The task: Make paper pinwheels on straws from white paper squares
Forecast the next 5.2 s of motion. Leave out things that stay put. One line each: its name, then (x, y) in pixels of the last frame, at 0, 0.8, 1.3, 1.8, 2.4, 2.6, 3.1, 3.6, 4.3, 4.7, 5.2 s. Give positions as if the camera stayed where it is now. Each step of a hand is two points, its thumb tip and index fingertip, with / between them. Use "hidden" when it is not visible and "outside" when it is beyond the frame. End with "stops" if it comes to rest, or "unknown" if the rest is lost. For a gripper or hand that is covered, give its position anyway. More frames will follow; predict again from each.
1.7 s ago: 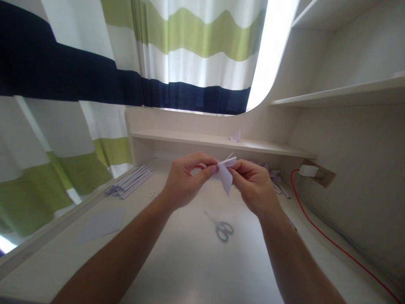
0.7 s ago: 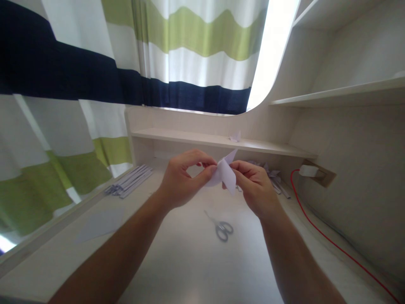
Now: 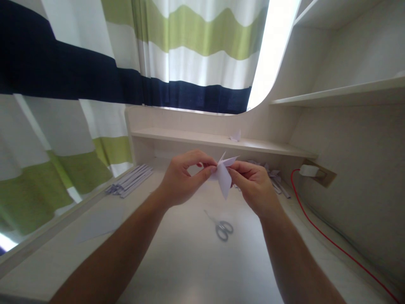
white paper pinwheel head: (223, 171) (220, 171) (216, 209) (212, 225) (214, 231) (216, 230) (228, 215) (222, 221) (229, 204) (223, 208) (224, 210)
white paper straw: hidden hidden hidden hidden hidden hidden hidden (141, 172) (196, 202) (210, 204) (211, 204)
left hand: (216, 168)/(218, 168) (215, 170)/(218, 169) (211, 200)/(214, 202) (207, 220)/(208, 223) (205, 221)/(208, 219) (184, 214)/(185, 216) (140, 186)/(138, 185) (150, 177)/(143, 175) (203, 191)/(212, 202) (209, 200)/(214, 210) (210, 204)/(217, 204)
right hand: (224, 170)/(217, 171) (218, 169)/(218, 176) (214, 201)/(210, 208) (208, 221)/(205, 225) (211, 225)/(208, 231) (215, 223)/(212, 229) (231, 208)/(228, 213) (222, 216)/(221, 221) (231, 200)/(229, 206) (226, 206)/(225, 214) (226, 206)/(227, 217)

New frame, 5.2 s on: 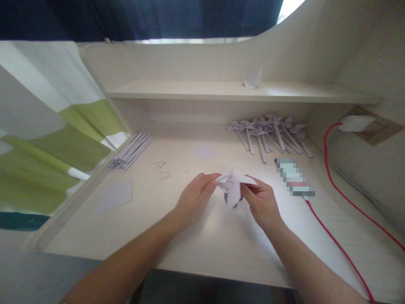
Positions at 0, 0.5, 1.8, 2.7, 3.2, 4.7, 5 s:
white paper pinwheel head: (233, 186) (234, 184) (235, 186) (255, 130) (275, 125) hidden hidden
white paper straw: (218, 180) (221, 179) (225, 184) (255, 160) (278, 140) hidden hidden
white paper square: (204, 152) (204, 152) (204, 152) (204, 152) (208, 153) (229, 173) (229, 172)
left hand: (217, 181)/(225, 178) (219, 185)/(226, 176) (223, 189)/(231, 178) (247, 145)/(248, 149) (206, 160)/(204, 154) (139, 153)/(136, 152) (141, 154)/(136, 153)
right hand: (236, 183)/(237, 193) (238, 182)/(240, 193) (237, 184)/(239, 194) (255, 170)/(251, 179) (276, 148)/(281, 145) (232, 173)/(232, 175) (233, 173)/(233, 175)

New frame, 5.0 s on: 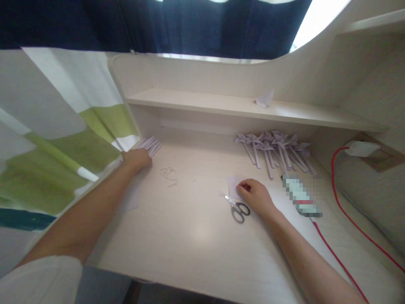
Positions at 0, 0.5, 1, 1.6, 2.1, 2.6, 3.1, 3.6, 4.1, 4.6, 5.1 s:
white paper straw: (146, 152) (173, 162) (207, 189) (214, 196) stops
bunch of small wooden pins: (169, 176) (169, 176) (169, 176) (169, 176) (169, 176) (169, 176) (169, 176) (160, 172) (151, 168) (144, 167) (144, 167)
small wooden pin: hidden hidden hidden hidden hidden (174, 168) (227, 191) (225, 192) (225, 192) (225, 192) hidden
left hand: (149, 159)/(144, 157) (172, 166)/(167, 170) (207, 197)/(200, 200) (171, 184)/(170, 185) (158, 178)/(158, 178) (173, 170)/(172, 170) (223, 194)/(224, 195) (184, 172)/(185, 172) (163, 170)/(164, 168) (199, 166)/(193, 168) (232, 185)/(231, 179)
right hand: (239, 186)/(239, 188) (240, 187)/(239, 189) (240, 188)/(239, 189) (239, 188)/(239, 190) (239, 188)/(238, 190) (241, 187)/(240, 189) (243, 186)/(241, 187) (244, 186)/(243, 188) (243, 187)/(242, 188) (239, 210)/(243, 213) (246, 199)/(247, 197)

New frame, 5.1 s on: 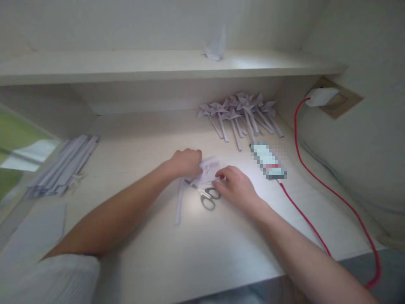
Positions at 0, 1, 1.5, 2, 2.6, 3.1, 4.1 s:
white paper square: (208, 171) (204, 112) (188, 91) (202, 98) (196, 99) (199, 115) (221, 121)
black-handled scissors: (205, 193) (206, 204) (206, 216) (202, 212) stops
left hand: (200, 170)/(200, 162) (194, 126)/(197, 123) (180, 106)/(186, 103) (189, 96)/(193, 99) (186, 78)/(190, 93) (186, 88)/(193, 94) (205, 134)/(205, 138)
right hand: (216, 183)/(217, 179) (213, 208)/(217, 203) (223, 197)/(221, 198) (209, 127)/(208, 137) (220, 113)/(199, 90) (211, 141)/(198, 120) (222, 116)/(215, 117)

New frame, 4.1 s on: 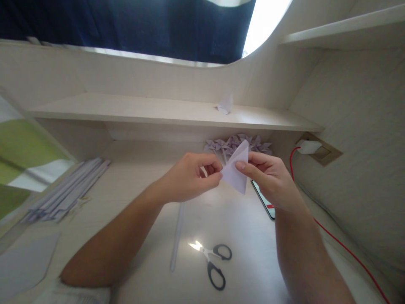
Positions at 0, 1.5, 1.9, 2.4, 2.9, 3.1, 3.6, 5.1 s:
white paper square: (236, 169) (225, 157) (222, 157) (223, 163) (223, 168) stops
left hand: (220, 176)/(219, 179) (220, 159)/(219, 154) (218, 158)/(224, 151) (220, 157)/(221, 159) (222, 158)/(222, 163) (222, 158)/(220, 162) (217, 157)/(210, 158) (217, 159)/(218, 161)
right hand: (236, 166)/(230, 164) (221, 163)/(233, 153) (234, 161)/(237, 155) (232, 163)/(234, 162) (230, 167)/(232, 162) (228, 170)/(231, 160) (225, 175)/(226, 158) (233, 166)/(239, 162)

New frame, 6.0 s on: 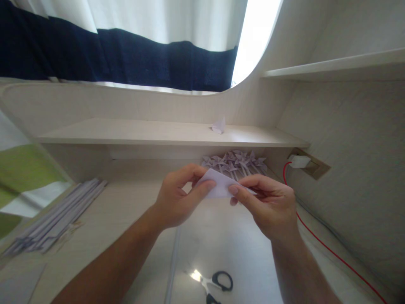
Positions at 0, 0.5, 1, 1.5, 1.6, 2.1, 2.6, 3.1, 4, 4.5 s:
white paper square: (218, 184) (219, 182) (224, 180) (231, 177) (234, 184) (236, 191) (222, 178) (220, 174) (226, 180) (218, 194)
left hand: (212, 181)/(211, 182) (218, 191)/(222, 190) (216, 189)/(216, 188) (212, 184)/(208, 189) (214, 190)/(209, 197) (215, 193)/(213, 201) (210, 182)/(201, 193) (206, 177)/(199, 187) (205, 170)/(204, 173) (216, 183)/(212, 167)
right hand: (230, 187)/(232, 190) (233, 186)/(233, 188) (232, 194)/(234, 198) (234, 191)/(235, 196) (229, 198)/(231, 201) (223, 201)/(229, 208) (222, 198)/(226, 207) (230, 194)/(229, 205) (239, 181)/(228, 178) (220, 190)/(219, 194)

